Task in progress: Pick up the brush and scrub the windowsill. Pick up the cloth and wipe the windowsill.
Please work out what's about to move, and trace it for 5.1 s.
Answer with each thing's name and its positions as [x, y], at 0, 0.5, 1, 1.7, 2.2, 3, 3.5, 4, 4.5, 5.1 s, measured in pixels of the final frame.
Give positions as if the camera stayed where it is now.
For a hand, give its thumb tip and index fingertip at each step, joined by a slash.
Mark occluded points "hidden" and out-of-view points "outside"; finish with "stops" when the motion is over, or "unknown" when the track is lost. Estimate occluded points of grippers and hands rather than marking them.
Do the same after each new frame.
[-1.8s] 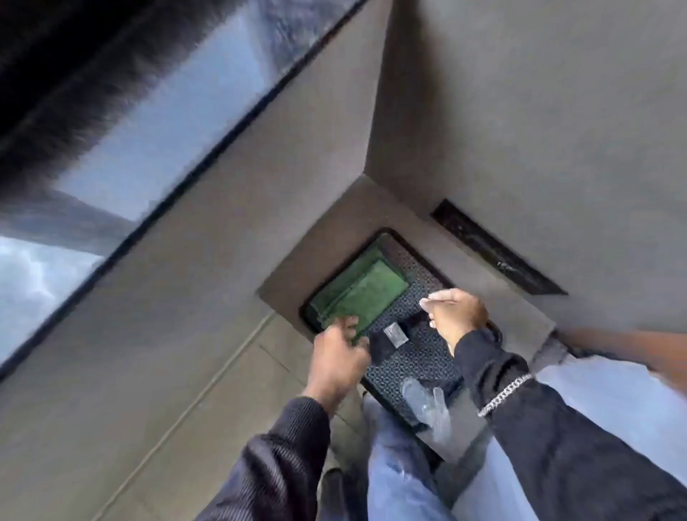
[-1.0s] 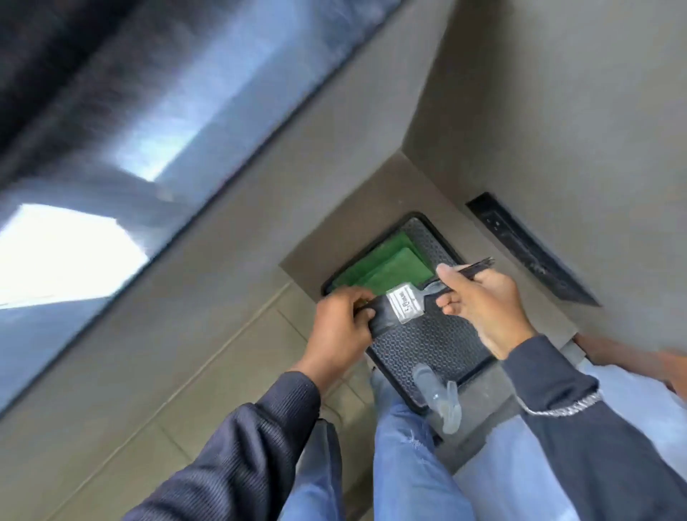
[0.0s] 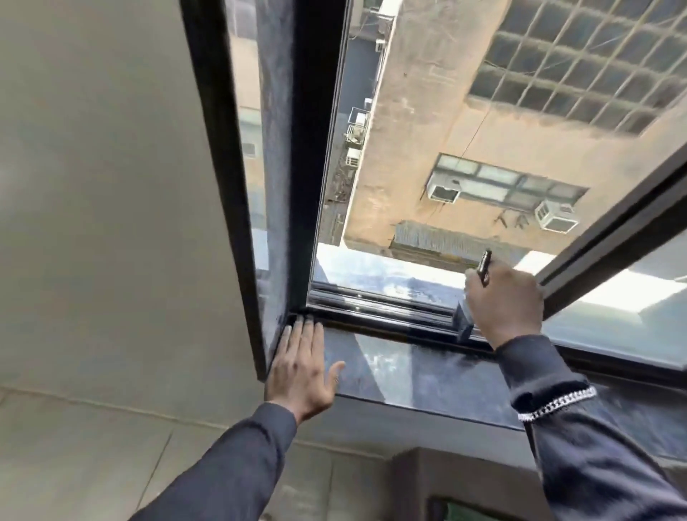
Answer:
black paintbrush with silver band: [466, 312] [342, 284] [423, 307] [448, 310] [420, 315] [553, 384] [554, 390] stops
green folded cloth: [468, 513] [468, 513] [468, 513] [468, 513] [468, 513] [468, 513] [468, 513] outside [538, 506] [369, 308]
left hand: [339, 362]/[315, 329] [339, 362]/[314, 329] [339, 360]/[314, 328] [341, 361]/[315, 327] [336, 360]/[313, 327] [525, 388]/[526, 383] [527, 517]/[545, 516] outside/[461, 514] [525, 502]/[541, 479] [321, 309]/[337, 280]
right hand: [477, 265]/[486, 274] [373, 269]/[374, 277] [431, 282]/[435, 285] [462, 275]/[469, 286] [445, 293]/[448, 303] [594, 386]/[615, 388] outside outside outside [419, 308]/[422, 307]

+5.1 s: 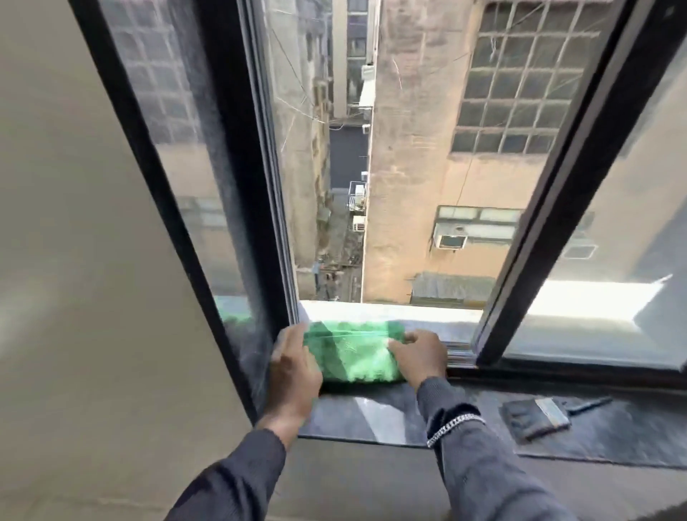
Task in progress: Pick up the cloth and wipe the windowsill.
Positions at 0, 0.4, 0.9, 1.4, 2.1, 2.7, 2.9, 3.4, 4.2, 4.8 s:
green folded cloth: [354, 351] [364, 356] [343, 357] [347, 354] [381, 391] [395, 417] [449, 420] [455, 424] [455, 417] [370, 422]
left hand: [299, 353]/[310, 325] [321, 395]/[298, 375] [323, 407]/[298, 388] [323, 405]/[296, 382] [326, 402]/[301, 372] [335, 406]/[305, 370] [337, 408]/[307, 370] [336, 411]/[309, 371] [340, 415]/[311, 369] [334, 412]/[314, 359]
right hand: [394, 341]/[399, 341] [328, 356]/[326, 333] [316, 361]/[309, 335] [326, 363]/[318, 334] [359, 384]/[370, 353] [361, 412]/[371, 390] [434, 425]/[448, 403] [423, 397]/[439, 377] [424, 396]/[438, 375] [410, 397]/[409, 373]

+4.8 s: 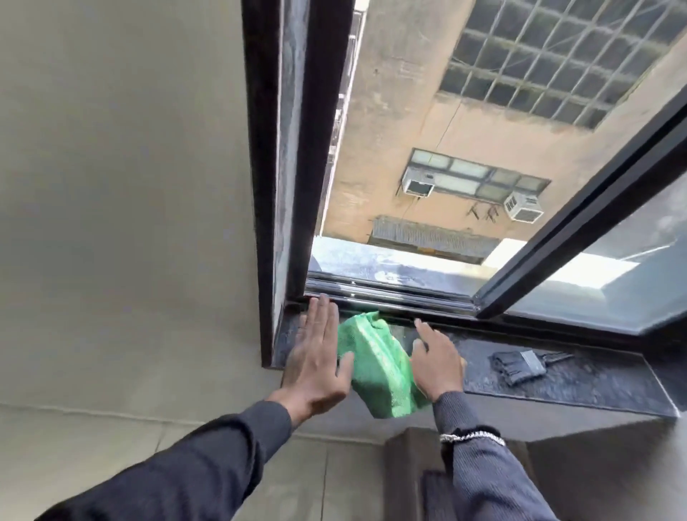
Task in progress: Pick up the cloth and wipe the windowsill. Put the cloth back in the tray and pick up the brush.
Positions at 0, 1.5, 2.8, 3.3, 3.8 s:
green folded cloth: [378, 363] [317, 355] outside [501, 511] [501, 511]
left hand: [349, 354]/[330, 300] [331, 350]/[311, 314] [479, 511]/[479, 512] [452, 476]/[457, 464] [523, 357]/[503, 349]
right hand: [418, 342]/[415, 320] [437, 358]/[437, 332] outside/[523, 514] [540, 513]/[537, 503] [585, 387]/[580, 395]

